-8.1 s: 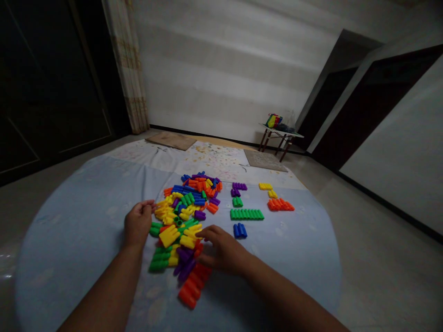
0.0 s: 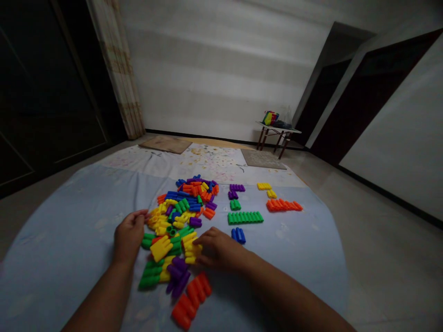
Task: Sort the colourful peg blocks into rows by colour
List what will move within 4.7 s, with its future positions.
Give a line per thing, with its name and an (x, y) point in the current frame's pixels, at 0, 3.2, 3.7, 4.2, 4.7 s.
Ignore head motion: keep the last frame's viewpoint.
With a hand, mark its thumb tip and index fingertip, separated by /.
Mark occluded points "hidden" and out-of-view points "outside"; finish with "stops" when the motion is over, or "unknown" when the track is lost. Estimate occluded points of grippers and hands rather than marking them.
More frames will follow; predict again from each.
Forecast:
yellow two-peg block: (190, 240) (260, 193) (263, 192) (266, 192) (266, 192)
yellow three-peg block: (192, 254) (192, 254) (192, 254) (192, 254) (191, 242)
right hand: (199, 261)/(192, 246) (259, 194)/(257, 192) (257, 194)/(258, 197) (250, 212)/(247, 212) (196, 245)/(190, 231)

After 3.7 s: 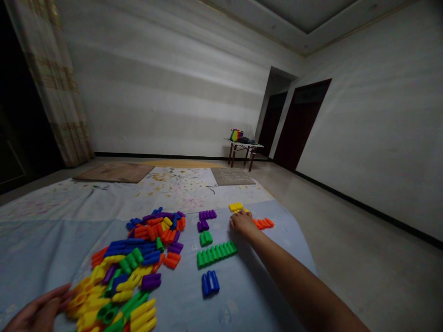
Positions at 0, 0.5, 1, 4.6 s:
yellow three-peg block: (143, 318) (143, 318) (144, 323) (248, 248)
right hand: (231, 221)/(232, 223) (224, 246)/(221, 247) (150, 328)/(142, 304) (251, 255)/(248, 238)

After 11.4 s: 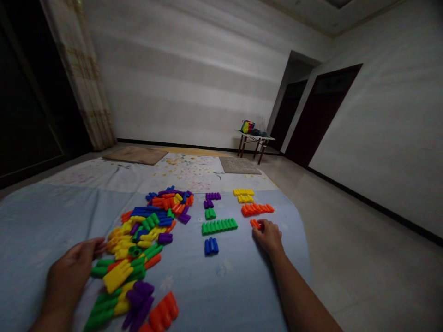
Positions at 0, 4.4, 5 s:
left hand: (97, 243)/(104, 242) (204, 196)/(203, 194) (170, 202)/(170, 199)
right hand: (256, 227)/(259, 223) (241, 239)/(237, 246) (242, 239)/(239, 244)

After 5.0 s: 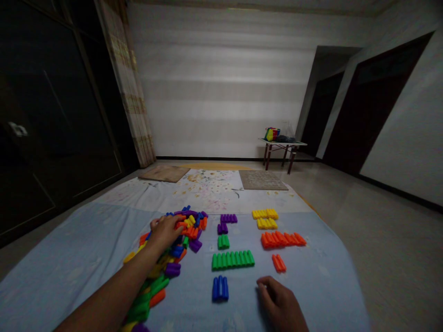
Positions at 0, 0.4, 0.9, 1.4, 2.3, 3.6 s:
orange two-peg block: hidden (177, 242) (179, 244) (209, 237) (263, 224) (270, 237)
left hand: (182, 226)/(184, 221) (176, 247)/(179, 240) (184, 246)/(178, 239) unknown

